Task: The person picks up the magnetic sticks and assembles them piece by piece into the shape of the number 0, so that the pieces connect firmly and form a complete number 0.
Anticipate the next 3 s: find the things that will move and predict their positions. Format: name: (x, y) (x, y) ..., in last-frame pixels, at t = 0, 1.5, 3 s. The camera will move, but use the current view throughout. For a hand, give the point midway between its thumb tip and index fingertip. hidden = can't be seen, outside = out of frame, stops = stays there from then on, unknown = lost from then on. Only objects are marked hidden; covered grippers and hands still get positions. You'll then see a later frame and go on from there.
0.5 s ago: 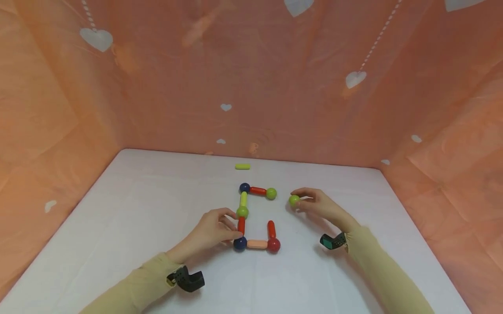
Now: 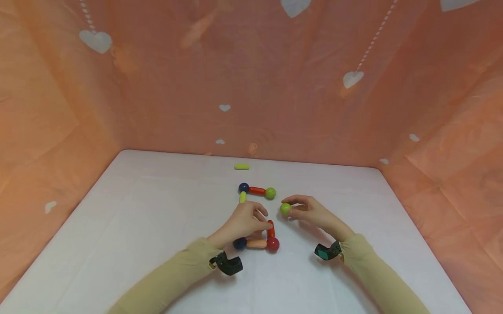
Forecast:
green magnetic ball: (285, 209) (272, 213) (271, 215)
left hand: (267, 222) (267, 223) (238, 212)
right hand: (282, 208) (269, 211) (271, 204)

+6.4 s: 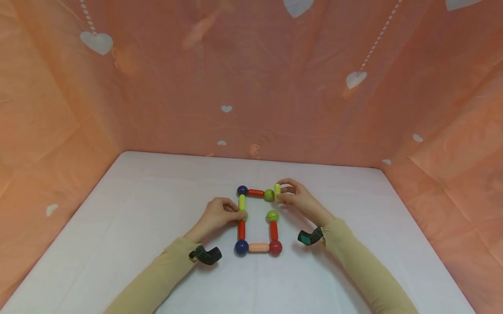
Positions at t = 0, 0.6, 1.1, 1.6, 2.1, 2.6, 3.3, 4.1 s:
green magnetic ball: (272, 216) (272, 216) (273, 218) (272, 220) (272, 217) (272, 216) (272, 212) (267, 201)
yellow-green magnetic stick: (277, 191) (272, 201) (272, 204) (271, 206) (270, 204) (269, 203) (270, 201) (265, 189)
multicolored magnetic stick and ball assembly: (257, 220) (257, 220) (257, 220) (255, 221) (255, 219) (255, 218) (255, 215) (252, 203)
left hand: (239, 214) (239, 214) (239, 214) (239, 214) (239, 214) (238, 213) (239, 205) (236, 195)
right hand: (274, 191) (269, 198) (269, 203) (269, 206) (268, 204) (266, 204) (268, 209) (266, 199)

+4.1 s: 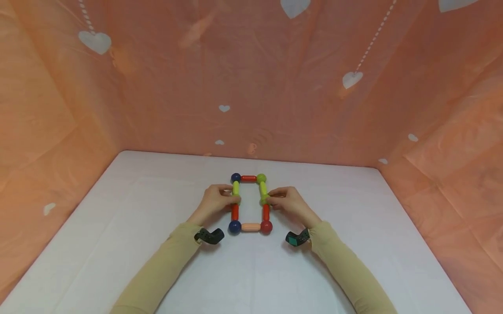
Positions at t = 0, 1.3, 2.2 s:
right hand: (264, 198) (262, 177) (269, 199)

